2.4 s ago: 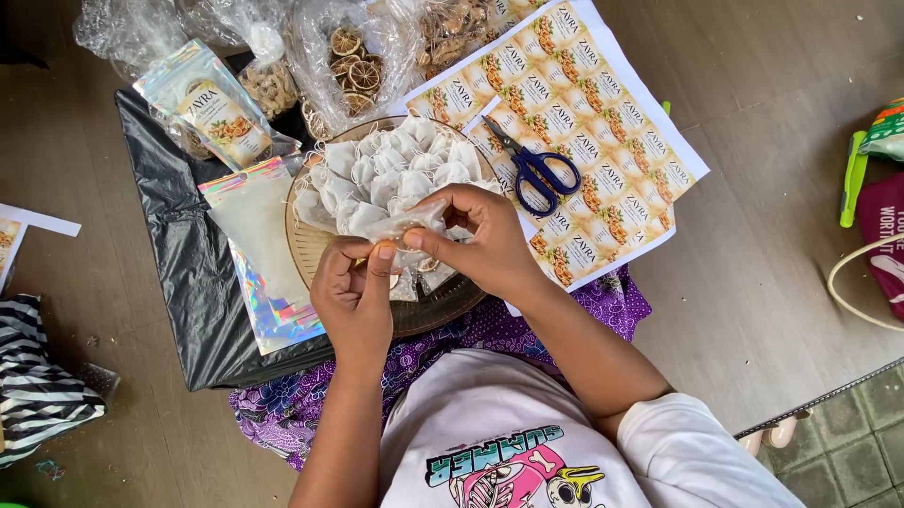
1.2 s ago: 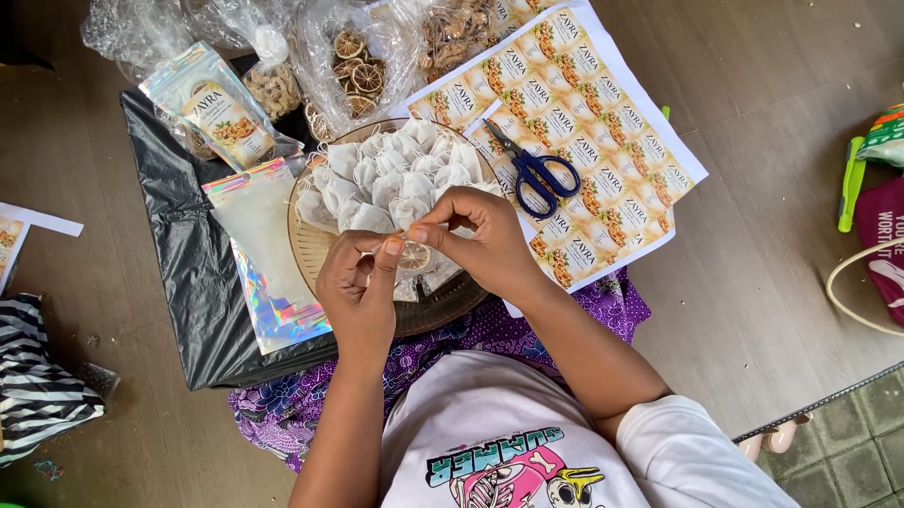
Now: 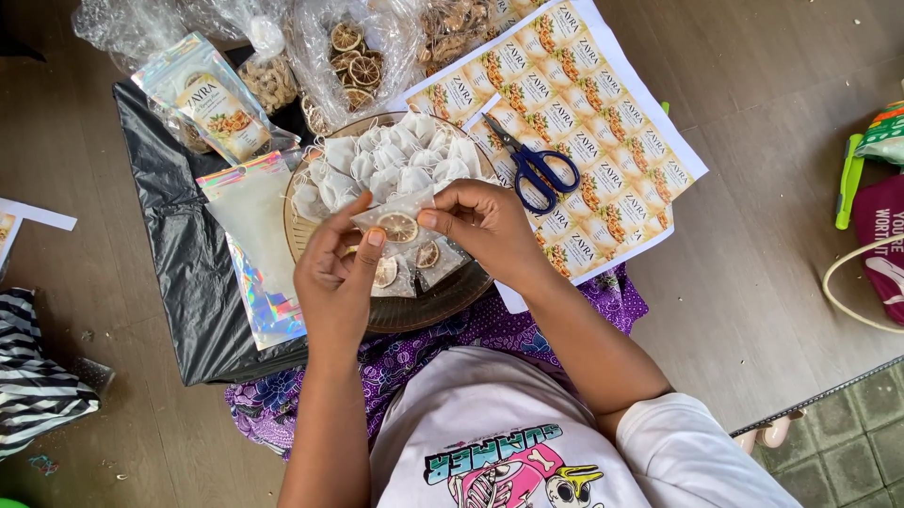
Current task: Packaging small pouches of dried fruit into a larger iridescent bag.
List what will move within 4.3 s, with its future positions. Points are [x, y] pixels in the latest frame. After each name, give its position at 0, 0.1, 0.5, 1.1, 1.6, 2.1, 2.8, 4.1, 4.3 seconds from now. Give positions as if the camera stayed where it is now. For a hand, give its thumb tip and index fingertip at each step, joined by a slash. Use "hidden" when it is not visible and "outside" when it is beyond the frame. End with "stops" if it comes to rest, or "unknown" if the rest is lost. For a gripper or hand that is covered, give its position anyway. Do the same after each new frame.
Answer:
small clear pouch with dried citrus slice: [397, 227] [387, 233] [362, 248] [354, 243] [419, 245] stops
small clear pouch with dried citrus slice: [429, 255] [429, 255] [424, 249] [434, 220] [415, 208] [396, 221] stops
left hand: [377, 229]/[368, 202] [365, 229]/[350, 205] [336, 250]/[332, 227] [331, 251]/[327, 224] [391, 235]/[394, 225] [383, 222]/[382, 228] [379, 220]/[371, 222] [384, 221]/[383, 217] [381, 221]/[381, 222]
right hand: [421, 215]/[419, 213] [418, 226]/[413, 216] [441, 271]/[426, 229] [450, 230]/[445, 202] [435, 215]/[437, 159] [403, 226]/[403, 205] [411, 218]/[406, 202] [420, 202]/[416, 192] [417, 204]/[412, 188]

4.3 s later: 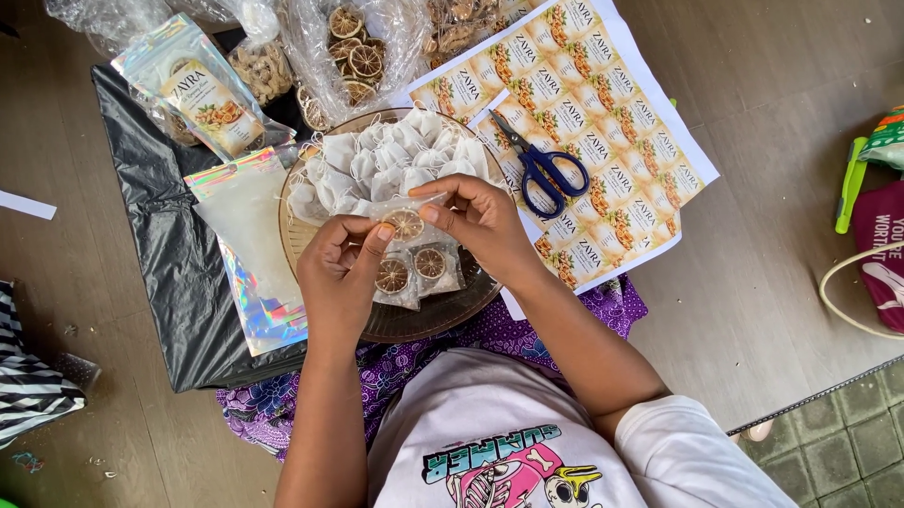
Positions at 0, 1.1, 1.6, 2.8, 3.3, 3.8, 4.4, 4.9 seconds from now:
small clear pouch with dried citrus slice: [403, 224] [402, 231] [394, 225] [443, 269] stops
left hand: [384, 228]/[384, 229] [391, 230]/[384, 238] [364, 221]/[371, 239] [428, 302]/[402, 263] [433, 296]/[405, 266] [375, 285]/[374, 280] [175, 304]/[173, 300] [227, 292]/[225, 291]
right hand: [423, 211]/[417, 194] [408, 237]/[407, 216] [422, 220]/[421, 208] [468, 271]/[454, 240] [467, 279]/[451, 241] [398, 283]/[394, 265] [271, 343]/[258, 316] [275, 339]/[212, 297]

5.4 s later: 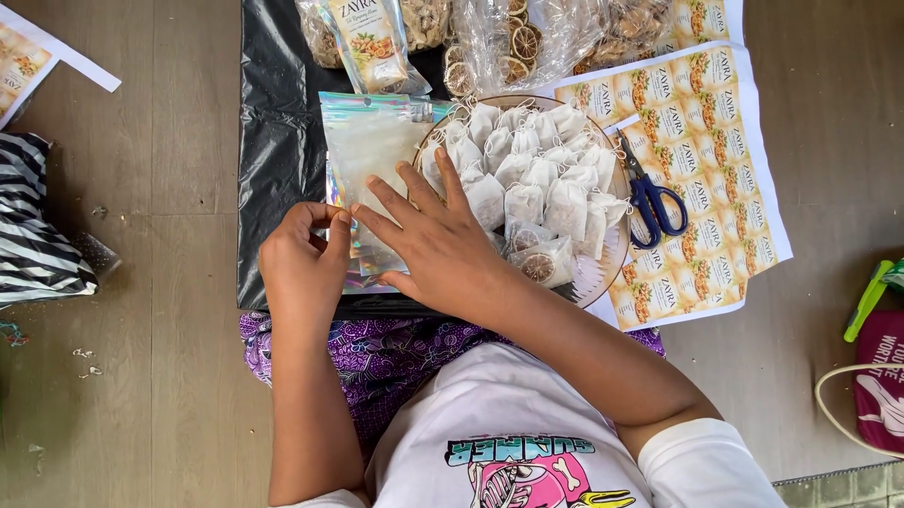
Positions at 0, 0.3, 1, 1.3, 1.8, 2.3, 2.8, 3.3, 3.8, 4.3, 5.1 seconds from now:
iridescent zip bag: [370, 183] [370, 183] [335, 123] [461, 166] [520, 206] [518, 177] [536, 167] [533, 175] [497, 185] [485, 189] [479, 191]
left hand: [339, 218]/[342, 221] [334, 214]/[340, 217] [289, 201]/[285, 198] [409, 207]/[409, 209] [482, 205]/[487, 201] [603, 235]/[566, 218] [548, 230]/[542, 250] [501, 200]/[526, 161] [492, 171]/[509, 161] [494, 172]/[498, 147] [457, 170]/[469, 144]
right hand: [386, 280]/[358, 212] [387, 274]/[342, 202] [398, 273]/[405, 230] [578, 187]/[550, 163] [628, 189]/[613, 166] [588, 236]/[597, 227] [604, 225]/[614, 233] [632, 229]/[644, 247] [609, 227]/[607, 229] [600, 222]/[602, 210] [587, 217]/[613, 223]

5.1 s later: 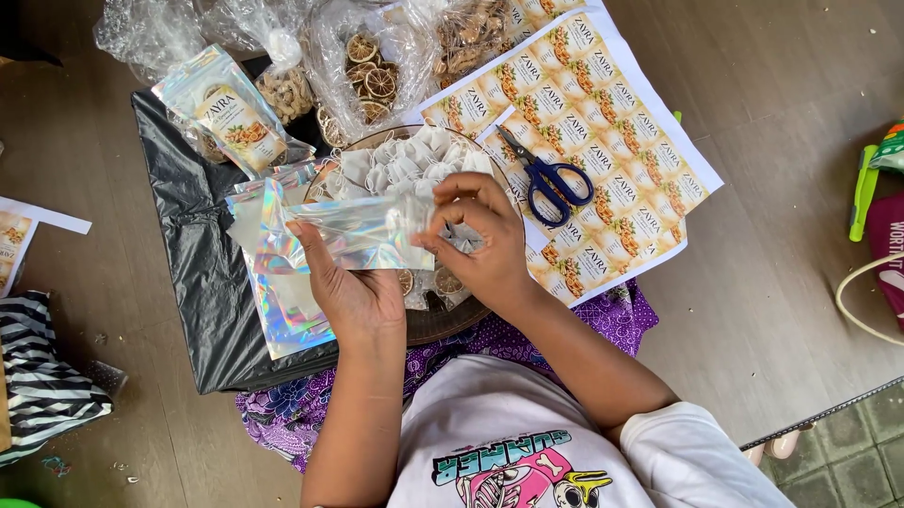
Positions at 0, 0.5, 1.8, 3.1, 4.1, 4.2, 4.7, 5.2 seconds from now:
small clear pouch with dried citrus slice: [449, 282] [449, 282] hidden [446, 258] [421, 251] [422, 248] [411, 254] [399, 264]
iridescent zip bag: [346, 233] [338, 234] [308, 254] [284, 262] [286, 270] stops
left hand: [296, 227]/[313, 197] [288, 231]/[302, 201] [347, 252]/[374, 233] [283, 258]/[309, 223] [288, 266]/[320, 221] [294, 269]/[328, 222] stops
right hand: [414, 232]/[436, 231] [423, 226]/[404, 217] [402, 263]/[377, 260] [453, 253]/[456, 232] [427, 244]/[437, 224] [425, 239]/[438, 219] [417, 245]/[428, 228] [402, 258]/[410, 236]

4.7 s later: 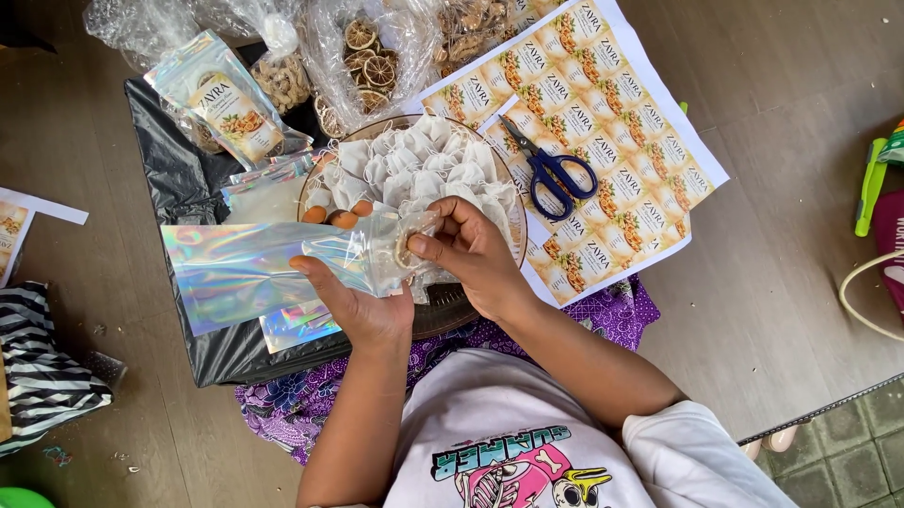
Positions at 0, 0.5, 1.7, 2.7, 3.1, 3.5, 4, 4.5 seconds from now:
iridescent zip bag: [282, 268] [287, 267] [295, 256] [296, 256] [296, 261] [305, 255] [316, 256] [336, 242]
left hand: [293, 265]/[319, 215] [295, 259]/[318, 211] [284, 259]/[302, 206] [291, 258]/[308, 208] [293, 257]/[317, 202] [320, 241]/[326, 189] [346, 229]/[328, 188] [353, 226]/[378, 173]
right hand: [415, 239]/[427, 221] [400, 252]/[408, 229] [417, 262]/[402, 240] [422, 255]/[413, 217] [412, 261]/[413, 217] [412, 244]/[424, 213] [420, 238]/[418, 205] [418, 232]/[415, 210]

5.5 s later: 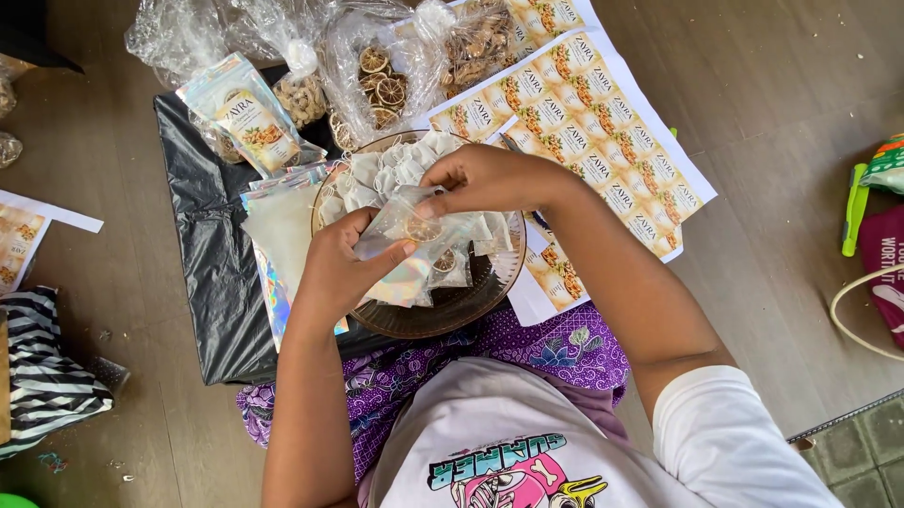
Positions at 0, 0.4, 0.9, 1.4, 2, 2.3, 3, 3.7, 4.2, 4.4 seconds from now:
small clear pouch with dried citrus slice: [420, 224] [422, 233] [414, 245] [402, 241] [376, 215] [369, 224] [363, 219] [352, 216] [332, 220] [332, 227]
iridescent zip bag: [405, 243] [420, 240] [423, 238] [409, 232] [390, 214] [384, 229] [366, 226] [371, 228] [361, 232] [365, 234]
left hand: [412, 242]/[404, 226] [415, 247]/[410, 232] [416, 255]/[403, 213] [375, 228]/[361, 169] [319, 240]/[343, 190] [332, 202]/[359, 178] [334, 193]/[354, 180] [348, 204]/[358, 176] [310, 212]/[333, 195] [302, 218]/[339, 211]
right hand: [418, 212]/[418, 206] [434, 237]/[433, 214] [435, 243]/[426, 216] [426, 226]/[420, 206] [406, 224]/[401, 211] [410, 238]/[423, 214] [408, 268]/[430, 267] [415, 264]/[408, 238] [434, 261]/[409, 248] [423, 278]/[415, 255]

